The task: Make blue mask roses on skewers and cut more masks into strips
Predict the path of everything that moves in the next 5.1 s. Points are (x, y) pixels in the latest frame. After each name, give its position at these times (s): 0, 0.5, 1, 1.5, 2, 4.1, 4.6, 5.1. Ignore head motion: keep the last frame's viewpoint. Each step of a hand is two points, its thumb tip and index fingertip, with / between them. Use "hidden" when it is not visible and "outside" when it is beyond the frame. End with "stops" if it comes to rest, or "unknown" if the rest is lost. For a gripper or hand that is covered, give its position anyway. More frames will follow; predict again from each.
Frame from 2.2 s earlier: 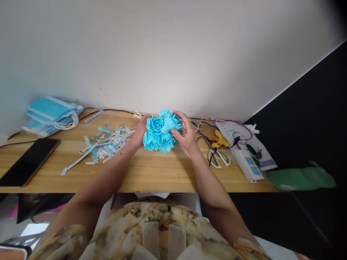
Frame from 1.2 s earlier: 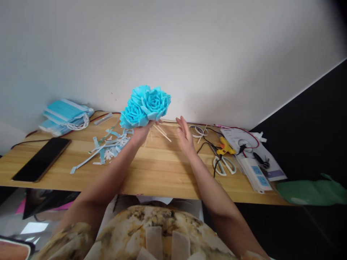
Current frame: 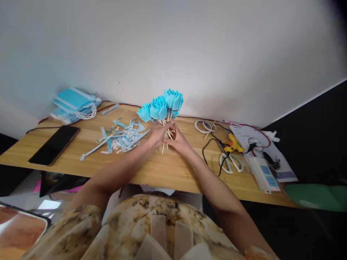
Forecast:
bunch of blue mask roses on skewers: (162, 108) (170, 105) (175, 103) (168, 109) (165, 108) (206, 105) (219, 96) (225, 112)
left hand: (176, 120)/(171, 126) (182, 126)/(176, 120) (180, 124)/(179, 121) (177, 129)/(174, 135) (177, 123)/(173, 122) unknown

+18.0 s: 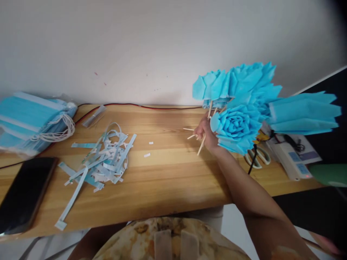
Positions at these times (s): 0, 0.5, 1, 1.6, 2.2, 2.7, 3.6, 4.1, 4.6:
bunch of blue mask roses on skewers: hidden (233, 106) (224, 108) (215, 111) (214, 112) (212, 111) stops
blue face mask: (30, 113) (30, 113) (30, 113) (30, 113) (30, 113) (30, 113) (27, 108) (26, 106) (16, 105)

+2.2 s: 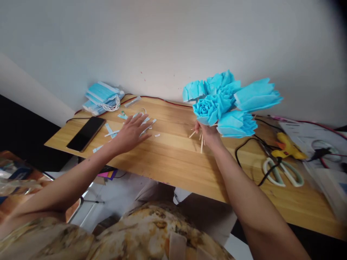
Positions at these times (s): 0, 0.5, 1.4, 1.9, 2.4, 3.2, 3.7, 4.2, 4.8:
blue face mask: (102, 92) (102, 92) (103, 90) (103, 88) (99, 87) (90, 83) (94, 87) (68, 63) (105, 92)
left hand: (149, 134)/(152, 123) (111, 100)/(108, 93) unknown

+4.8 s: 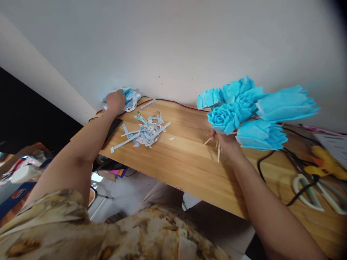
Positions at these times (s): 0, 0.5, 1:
left hand: (123, 94)/(122, 92) (124, 101)/(122, 91) (119, 98)/(121, 91)

